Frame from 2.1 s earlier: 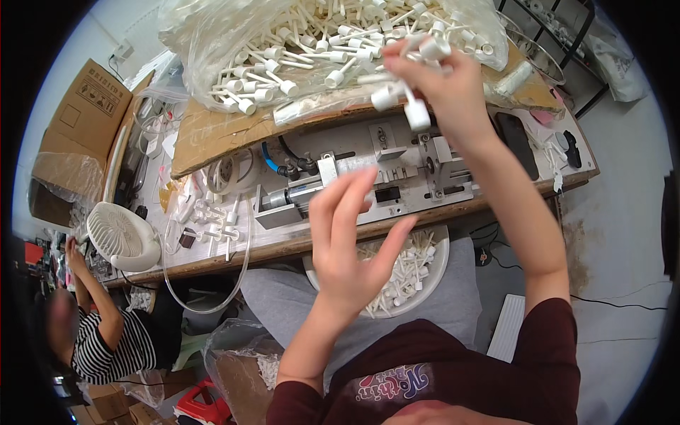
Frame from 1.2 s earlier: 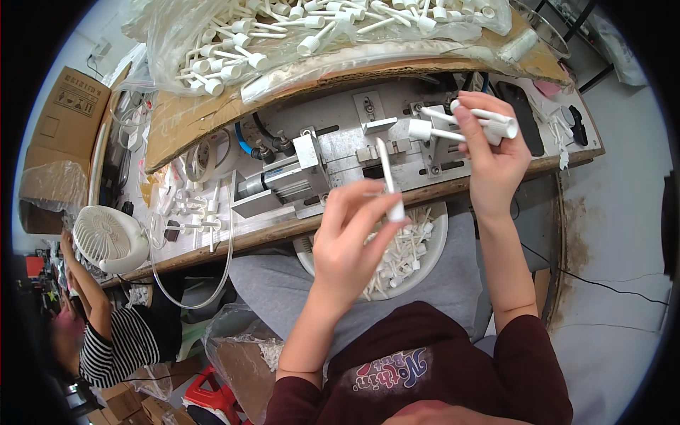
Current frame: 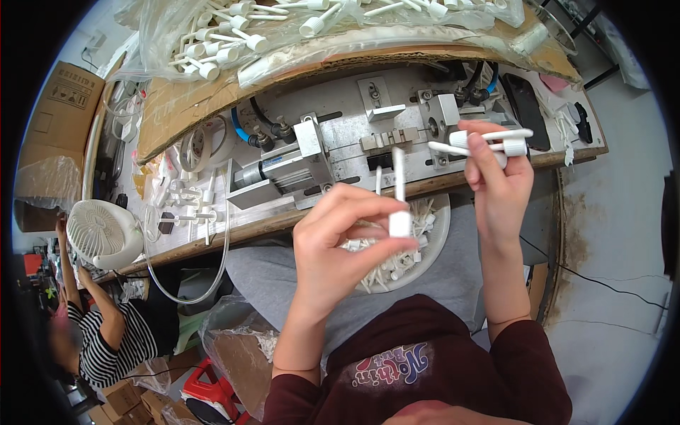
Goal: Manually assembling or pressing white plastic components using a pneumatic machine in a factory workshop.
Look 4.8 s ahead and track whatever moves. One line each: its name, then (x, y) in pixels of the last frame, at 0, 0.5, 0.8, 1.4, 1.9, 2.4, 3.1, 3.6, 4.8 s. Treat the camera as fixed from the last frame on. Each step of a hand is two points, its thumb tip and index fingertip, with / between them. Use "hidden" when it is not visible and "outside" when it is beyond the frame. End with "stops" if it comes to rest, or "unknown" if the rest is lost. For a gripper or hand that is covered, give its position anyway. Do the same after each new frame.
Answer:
bunch of white plastic nozzles: (487, 143) (455, 178) (449, 184) (466, 159) (426, 186) (467, 180) (395, 163) (378, 139) hidden
white plastic nozzle: (399, 202) (379, 140) (382, 154) hidden hidden hidden hidden hidden hidden
white plastic nozzle: hidden (443, 187) (437, 196) (379, 141) (379, 140) hidden hidden hidden hidden
white plastic nozzle: hidden hidden hidden hidden hidden (378, 141) (381, 179) hidden hidden
white plastic nozzle: hidden hidden hidden hidden hidden hidden hidden (318, 29) (376, 142)
left hand: (402, 236)/(398, 201) (390, 189)/(389, 166) (420, 218)/(422, 184) (390, 187)/(391, 167) (424, 212)/(425, 185) (385, 192)/(388, 172) (335, 36)/(329, 21) (332, 43)/(316, 20) (388, 198)/(386, 177)
right hand: (473, 137)/(465, 128) (452, 156)/(435, 163) (440, 167)/(430, 170) (471, 160)/(450, 144) (422, 195)/(408, 166) (471, 195)/(451, 144) (412, 195)/(404, 179) (400, 189)/(398, 177) (357, 12)/outside

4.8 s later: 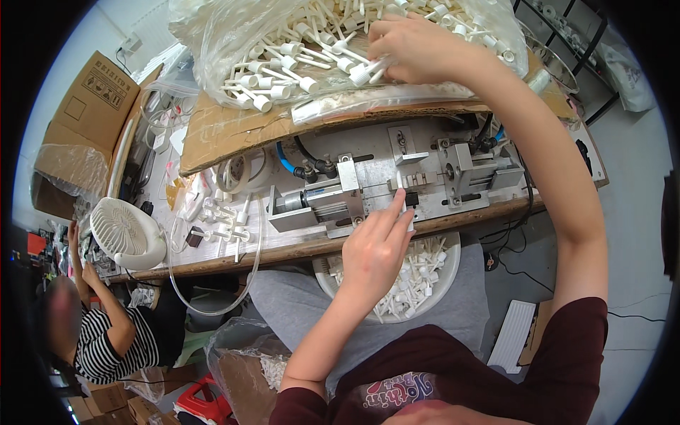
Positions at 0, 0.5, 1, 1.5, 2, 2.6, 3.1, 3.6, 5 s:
bunch of white plastic nozzles: (374, 68) (397, 29) (413, 185) (450, 195) (467, 206) (439, 217) (441, 227) (462, 226) (458, 229)
left hand: (409, 233)/(408, 214) (412, 223)/(412, 205) (419, 222)/(405, 193) (409, 229)/(408, 211) (412, 222)/(408, 210) (432, 244)/(428, 219) (439, 261)/(434, 226) (442, 256)/(431, 233) (440, 272)/(449, 245)
right hand: (390, 65)/(372, 52) (406, 34)/(411, 35) (428, 221)/(427, 211) (452, 209)/(435, 207) (472, 218)/(459, 224) (446, 222)/(438, 216) (453, 207)/(447, 216) (486, 197)/(473, 196) (461, 210)/(442, 218)

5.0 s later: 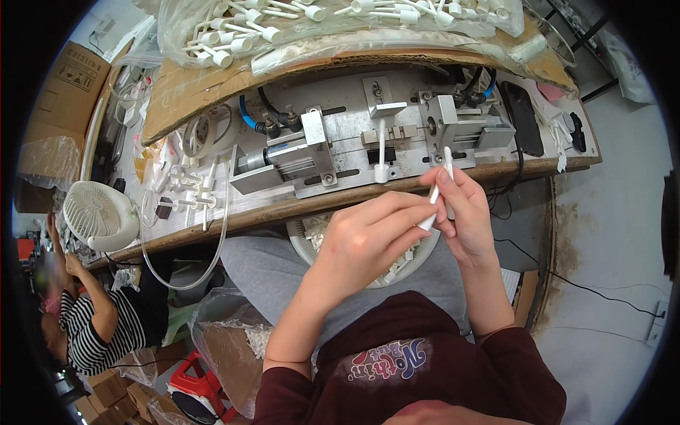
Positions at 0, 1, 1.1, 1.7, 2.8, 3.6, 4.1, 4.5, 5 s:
bunch of white plastic nozzles: (441, 189) (432, 156) (425, 153) (377, 130) hidden hidden hidden hidden hidden
bunch of white plastic nozzles: hidden hidden hidden hidden (445, 171) (452, 182) (447, 182) (448, 201) (449, 196)
white plastic nozzle: hidden hidden hidden hidden (441, 193) (438, 208) (389, 162) (381, 131) (385, 154)
left hand: (420, 236)/(430, 207) (417, 212)/(420, 184) (413, 209)/(417, 179) (384, 182)/(384, 163) (387, 191)/(387, 167) (422, 224)/(424, 196) (399, 201)/(391, 173) (393, 181)/(388, 165) (421, 243)/(428, 210)
right hand: (444, 169)/(423, 176) (435, 157)/(424, 152) (432, 147)/(422, 141) (381, 13)/outside (453, 126)/(433, 161) (452, 147)/(437, 180) (452, 150)/(428, 180) (444, 170)/(434, 200) (433, 167)/(428, 197)

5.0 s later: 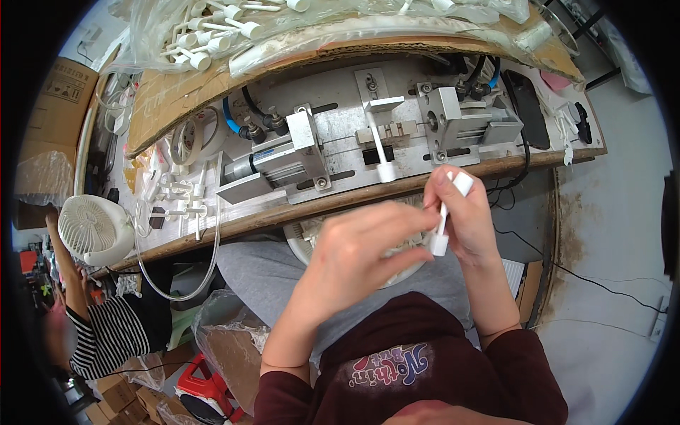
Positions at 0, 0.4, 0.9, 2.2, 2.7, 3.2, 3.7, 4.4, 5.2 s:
bunch of white plastic nozzles: (453, 200) (464, 190) (474, 179) (362, 166) hidden hidden hidden hidden hidden
white plastic nozzle: (440, 236) (397, 176) (376, 129) hidden hidden hidden hidden hidden hidden
left hand: (423, 250)/(430, 216) (399, 220)/(406, 188) (386, 182)/(386, 161) (325, 261)/(324, 251) (335, 249)/(326, 229) (332, 246)/(322, 225) (330, 243)/(320, 224) (321, 248)/(315, 229) (318, 259)/(314, 240)
right hand: (434, 168)/(430, 199) (441, 167)/(424, 168) (509, 187)/(457, 146) (296, 61)/(299, 42) (216, 27)/outside (223, 21)/outside (212, 29)/(223, 1) (289, 3)/outside outside

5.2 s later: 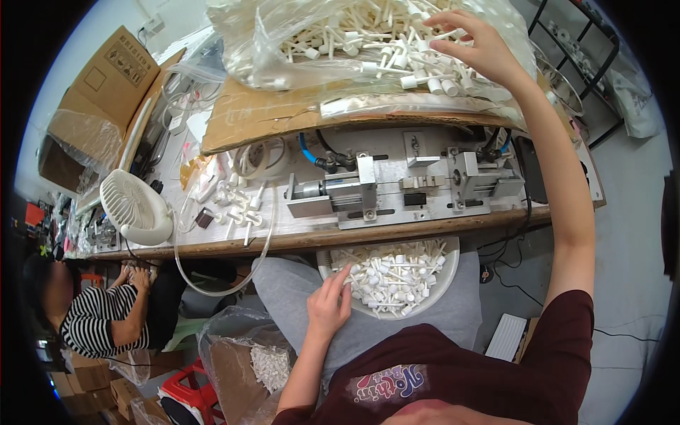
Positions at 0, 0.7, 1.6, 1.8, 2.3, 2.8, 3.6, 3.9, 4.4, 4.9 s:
white plastic nozzle: hidden hidden (435, 124) (433, 216) (413, 181) (413, 179) hidden hidden hidden hidden
white plastic nozzle: hidden (403, 66) (483, 100) (470, 166) (497, 174) (447, 197) (411, 178) (416, 192) hidden hidden
white plastic nozzle: hidden hidden hidden hidden (383, 79) (383, 79) (384, 81) (363, 90) (409, 195) (413, 178)
left hand: (346, 285)/(347, 267) (349, 288)/(352, 270) (419, 206)/(403, 153) (424, 235)/(427, 198) (415, 224)/(418, 206) (418, 221)/(418, 206) (385, 86)/(379, 69) (372, 93)/(370, 72) (413, 223)/(417, 201) (417, 221)/(419, 203)
right hand: (432, 50)/(427, 31) (413, 69)/(413, 59) (484, 101)/(468, 94) (472, 164)/(455, 162) (511, 184)/(492, 158) (449, 225)/(452, 203) (421, 222)/(420, 210) (421, 210)/(423, 190) (405, 89)/(429, 80) (424, 89)/(427, 84)

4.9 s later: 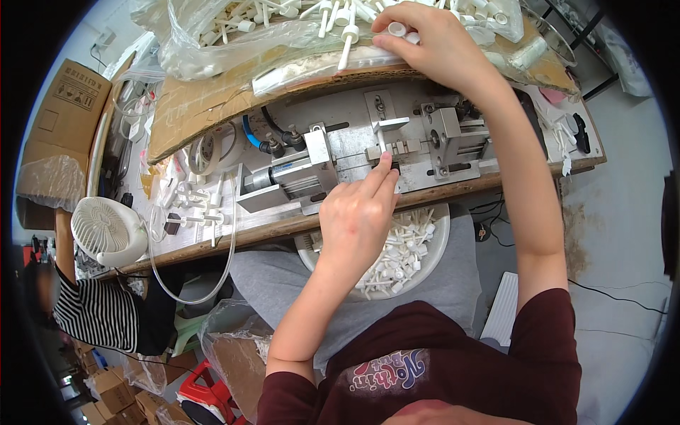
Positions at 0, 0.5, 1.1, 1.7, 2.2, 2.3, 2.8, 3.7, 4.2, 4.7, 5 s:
white plastic nozzle: (382, 146) (388, 176) hidden hidden hidden hidden hidden hidden hidden hidden hidden
bunch of white plastic nozzles: (403, 33) (434, 82) (465, 158) (429, 183) (450, 162) (445, 167) (451, 168) (386, 162) hidden hidden hidden
white plastic nozzle: hidden hidden hidden hidden (387, 165) (385, 155) (385, 146) hidden hidden hidden hidden
white plastic nozzle: (347, 42) (347, 42) (347, 42) (347, 42) (347, 42) (347, 42) (347, 42) (327, 57) (381, 171) (386, 169) (384, 148)
left hand: (393, 195)/(393, 174) (402, 190)/(395, 160) (390, 199)/(394, 179) (423, 214)/(420, 186) (390, 203)/(395, 178) (387, 203)/(396, 182) (394, 192)/(396, 173) (329, 73)/(331, 39) (373, 213)/(389, 187) (389, 205)/(395, 183) (389, 198)/(390, 180)
right hand: (381, 39)/(385, 33) (422, 94)/(420, 80) (453, 167)/(458, 147) (434, 196)/(426, 168) (431, 187)/(436, 153) (431, 193)/(434, 155) (442, 194)/(442, 166) (390, 178)/(395, 160) (316, 20)/outside (365, 33)/(343, 6) (382, 14)/outside

